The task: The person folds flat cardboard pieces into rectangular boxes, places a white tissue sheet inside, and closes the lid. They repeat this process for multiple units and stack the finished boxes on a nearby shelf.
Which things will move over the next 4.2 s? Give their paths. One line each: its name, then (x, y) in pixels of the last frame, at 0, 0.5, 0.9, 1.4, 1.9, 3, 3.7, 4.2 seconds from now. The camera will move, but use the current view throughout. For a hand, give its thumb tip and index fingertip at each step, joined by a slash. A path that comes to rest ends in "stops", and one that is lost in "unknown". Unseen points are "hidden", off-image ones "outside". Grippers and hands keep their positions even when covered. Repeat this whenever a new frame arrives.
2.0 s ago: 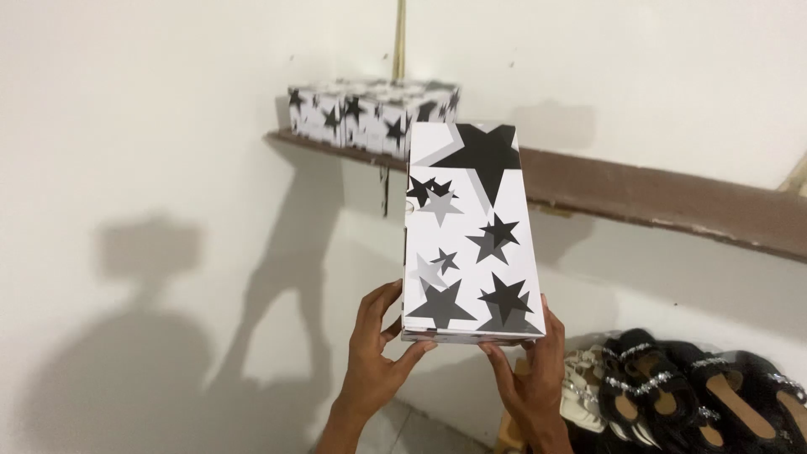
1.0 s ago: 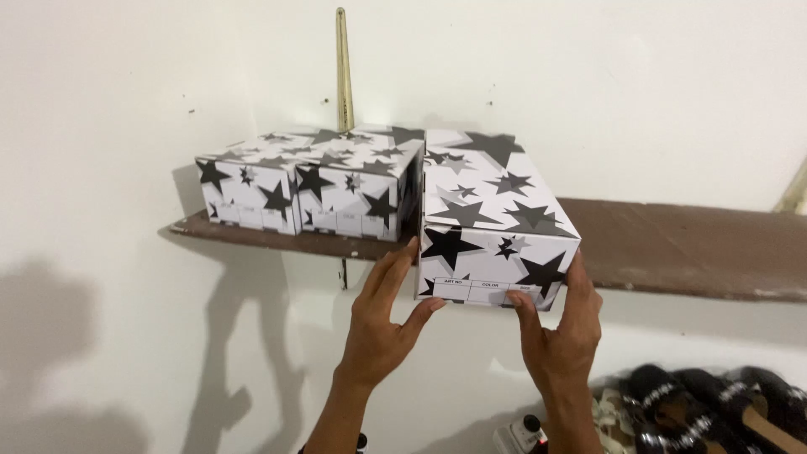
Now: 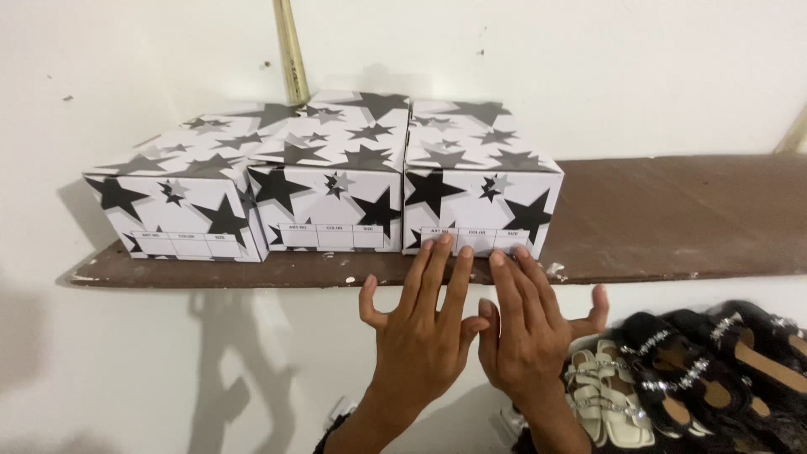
star-patterned shoe box: (480, 180) (493, 208) (493, 208) hidden hidden hidden hidden hidden
left hand: (478, 313)/(466, 255) (492, 383)/(477, 331) outside outside outside outside outside outside
right hand: (493, 295)/(501, 255) (508, 351)/(520, 311) outside outside unknown

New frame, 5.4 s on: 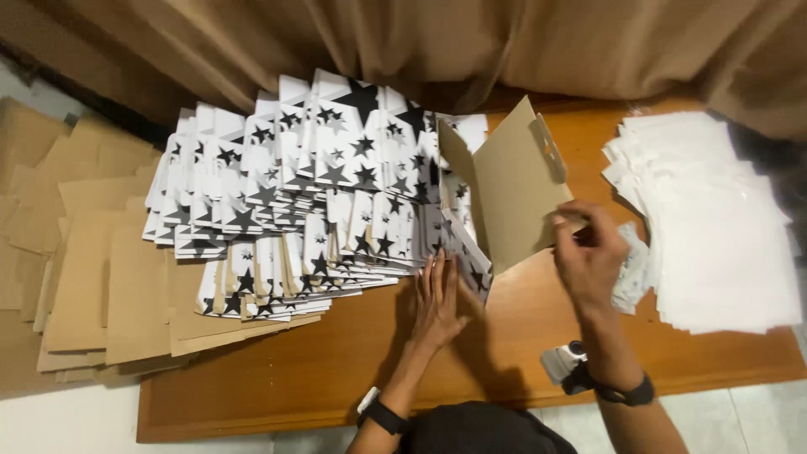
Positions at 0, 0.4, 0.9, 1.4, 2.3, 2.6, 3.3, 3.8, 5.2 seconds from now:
star-patterned folding shoe box: (502, 202) (566, 222) (533, 261) (548, 308) (504, 306) (509, 313) (511, 314) (503, 311) (515, 314)
left hand: (466, 314)/(453, 257) (520, 319)/(513, 286) (579, 335)/(543, 310) (553, 371)/(511, 324) (457, 342)/(439, 317) (480, 338)/(456, 299) (528, 315)/(497, 279) (517, 304)/(481, 252) (506, 403)/(507, 391)
right hand: (560, 220)/(567, 206) (686, 256)/(703, 210) (584, 365)/(588, 335) (590, 308)/(576, 314) (559, 307)/(549, 310) (566, 323)/(561, 305) (529, 352)/(541, 304) (526, 351)/(529, 311) (512, 349)/(538, 301)

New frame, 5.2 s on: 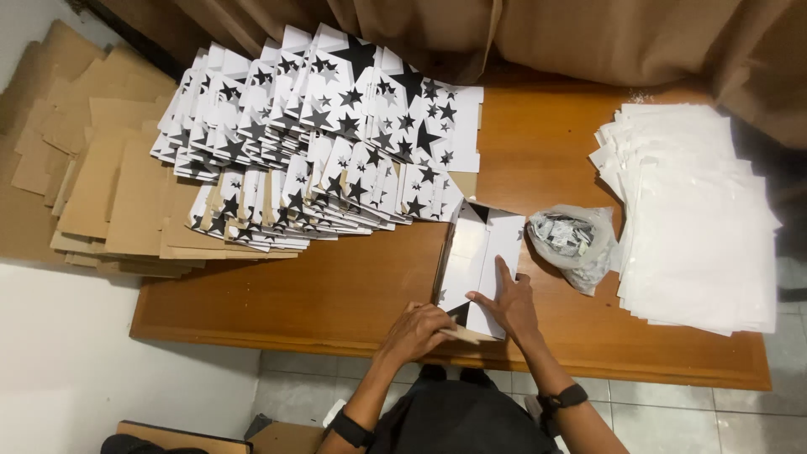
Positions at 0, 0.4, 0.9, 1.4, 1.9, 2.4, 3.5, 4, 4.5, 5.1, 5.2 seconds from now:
star-patterned folding shoe box: (480, 271) (482, 272) (481, 272) (481, 272) (478, 269) (478, 268) (475, 268) (479, 270) (473, 252) (487, 256) (491, 257)
left hand: (450, 341)/(454, 332) (460, 298)/(463, 286) (472, 296)/(469, 291) (469, 295)/(466, 291) (475, 243)/(470, 239) (472, 221)/(488, 216) (475, 250)/(482, 233) (474, 265)/(439, 234) (476, 294)/(488, 229) (476, 272)/(453, 209) (479, 277)/(448, 210)
right hand: (467, 296)/(501, 257) (475, 286)/(501, 259) (478, 281)/(503, 259) (478, 280)/(501, 261) (475, 280)/(497, 258) (480, 262)/(507, 238) (473, 266)/(497, 232) (486, 269)/(511, 237) (564, 243)/(579, 236) (518, 264)/(555, 235) (502, 267)/(549, 227)

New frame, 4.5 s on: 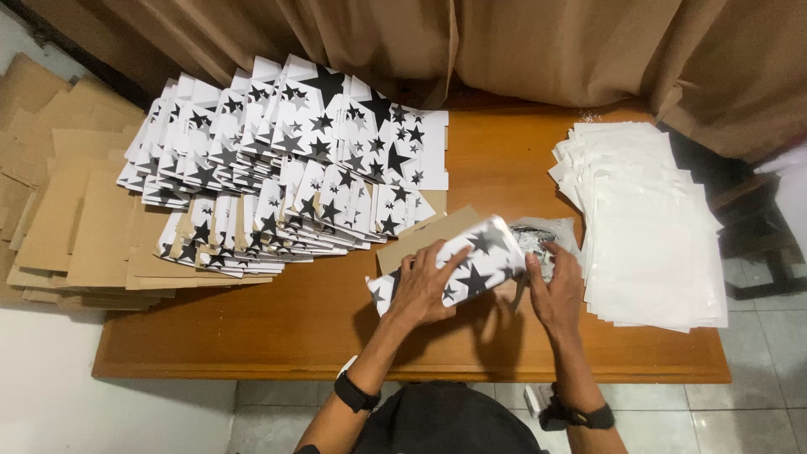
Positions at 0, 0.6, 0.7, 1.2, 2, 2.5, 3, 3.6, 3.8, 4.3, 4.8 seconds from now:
star-patterned folding shoe box: (448, 267) (461, 270) (464, 271) (450, 277) (459, 272) (453, 247) (434, 261) (445, 269) (447, 272) (445, 270) (451, 251)
left hand: (453, 308)/(460, 245) (452, 287)/(428, 227) (454, 292)/(422, 228) (434, 253)/(388, 212) (447, 257)/(399, 209) (485, 292)/(451, 213) (471, 299)/(501, 272) (411, 307)/(379, 275) (409, 308)/(385, 281) (400, 315)/(391, 295) (427, 284)/(420, 267)
right hand: (532, 256)/(546, 248) (491, 277)/(525, 249) (475, 280)/(518, 241) (458, 284)/(498, 239) (469, 273)/(491, 234) (541, 254)/(559, 231) (485, 309)/(493, 268) (496, 320)/(506, 287) (481, 328)/(509, 275) (473, 312)/(504, 278) (513, 304)/(547, 277)

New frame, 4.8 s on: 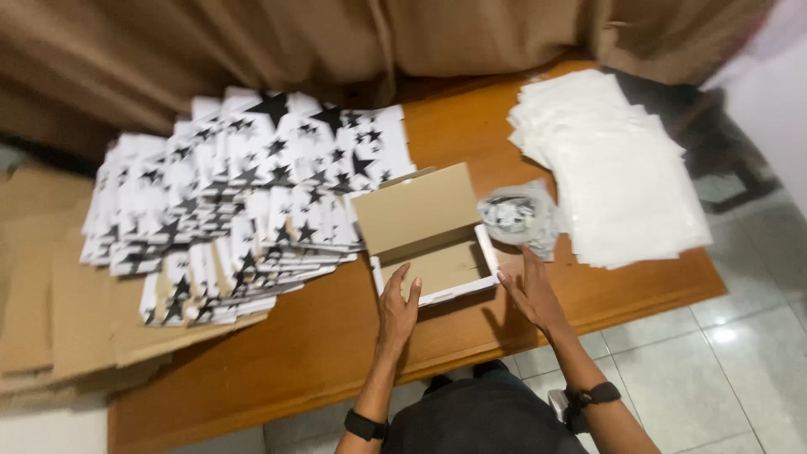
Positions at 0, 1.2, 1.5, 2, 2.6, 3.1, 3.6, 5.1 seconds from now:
white tissue sheet: (633, 202) (638, 191) (646, 184) (659, 163) (491, 264) (431, 282) (439, 268) (443, 282)
left hand: (416, 281)/(405, 266) (597, 234)/(577, 223) (597, 222)/(586, 204) (606, 203)/(603, 177) (448, 281)/(452, 260) (366, 295)/(353, 282) (374, 278)/(370, 278) (411, 305)/(415, 271)
right hand: (503, 280)/(529, 246) (641, 220)/(668, 209) (653, 219)/(665, 213) (655, 207)/(680, 184) (544, 246)/(542, 239) (491, 260)/(491, 252) (501, 240)/(513, 221) (470, 279)/(457, 253)

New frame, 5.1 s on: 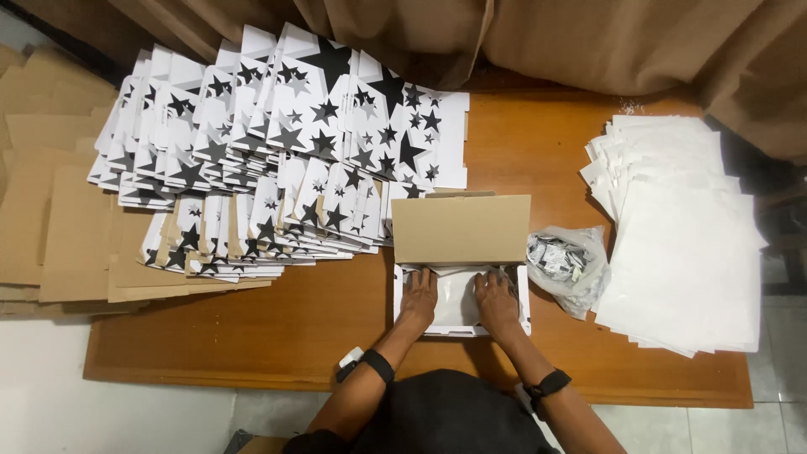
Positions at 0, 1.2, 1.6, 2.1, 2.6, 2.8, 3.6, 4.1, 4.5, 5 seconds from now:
star-patterned folding shoe box: (460, 277) (460, 277) (460, 277) (460, 277) (460, 277) (460, 277) (460, 277) (451, 284) (452, 292) (448, 310)
small silica gel packet: hidden hidden hidden hidden hidden (585, 263) (442, 296) (440, 295) (440, 295) hidden
left hand: (418, 308)/(430, 274) (518, 290)/(514, 274) (540, 276)/(536, 254) (545, 279)/(535, 260) (557, 279)/(550, 248) (563, 273)/(556, 249) (438, 306)/(440, 298) (397, 254)/(380, 240) (375, 241)/(387, 240) (397, 292)/(388, 272)
right hand: (486, 302)/(480, 271) (551, 292)/(548, 279) (535, 263)/(531, 237) (555, 274)/(549, 261) (596, 268)/(600, 244) (601, 260)/(599, 247) (444, 303)/(442, 294) (503, 259)/(530, 241) (554, 244)/(530, 249) (516, 289)/(528, 276)

